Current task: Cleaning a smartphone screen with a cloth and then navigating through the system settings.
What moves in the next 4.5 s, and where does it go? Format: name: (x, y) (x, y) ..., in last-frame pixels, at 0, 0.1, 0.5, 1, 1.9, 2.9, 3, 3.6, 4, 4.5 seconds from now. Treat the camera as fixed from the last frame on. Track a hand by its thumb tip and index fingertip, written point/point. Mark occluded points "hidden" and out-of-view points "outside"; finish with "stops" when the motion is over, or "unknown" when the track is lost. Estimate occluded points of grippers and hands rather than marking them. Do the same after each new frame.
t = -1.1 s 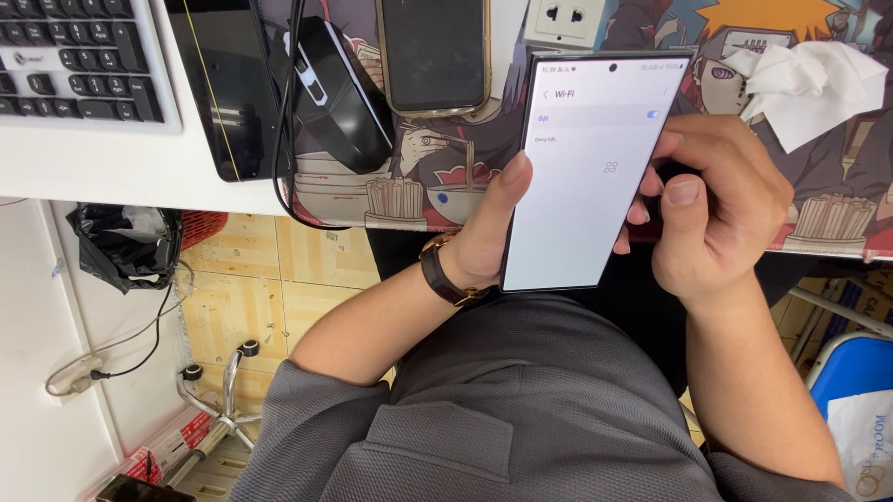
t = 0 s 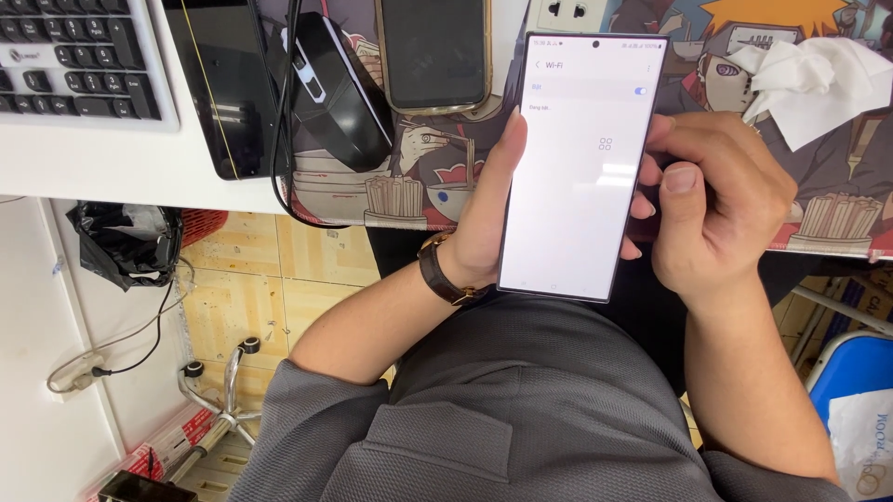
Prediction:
large black smartphone with lit screen: (579, 167) (576, 167) (578, 160) (598, 180) (607, 186) (589, 166) (587, 169) (583, 172) (591, 180) (582, 178)
left hand: (517, 116)/(647, 144) (515, 115)/(647, 140) (517, 119)/(642, 125) (543, 162)/(621, 160) (538, 165)/(634, 167) (518, 144)/(669, 131) (517, 145)/(668, 132) (512, 145)/(616, 149) (523, 163)/(623, 171) (513, 161)/(635, 150)
right hand: (682, 164)/(647, 147) (682, 165)/(646, 145) (674, 226)/(663, 127) (633, 265)/(612, 101) (683, 306)/(656, 154) (787, 226)/(712, 158) (755, 208)/(703, 155) (608, 331)/(570, 207) (603, 302)/(570, 115) (669, 316)/(619, 210)

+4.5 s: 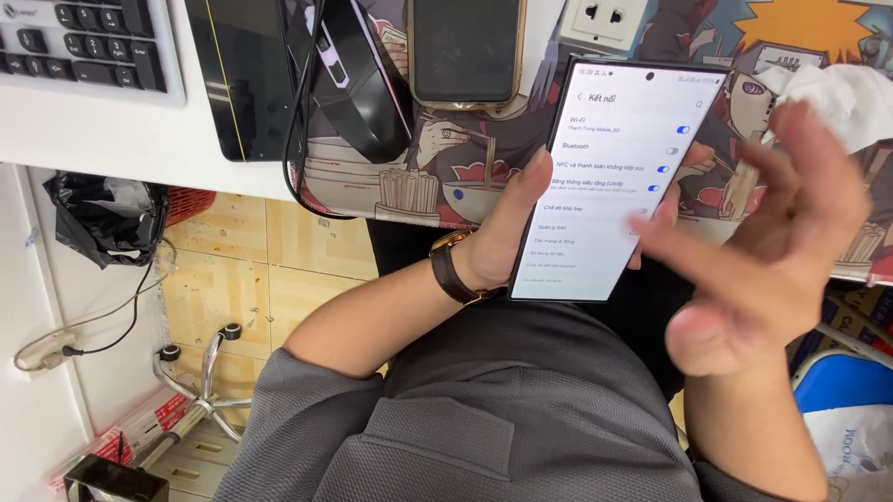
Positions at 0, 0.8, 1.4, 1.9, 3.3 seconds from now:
left hand: (543, 159)/(661, 157) (552, 180)/(638, 180) (550, 161)/(649, 171) (553, 153)/(647, 151) (554, 146)/(656, 158)
right hand: (697, 324)/(645, 216) (678, 322)/(660, 137) (736, 310)/(635, 209) (715, 314)/(625, 221) (651, 299)/(643, 192)

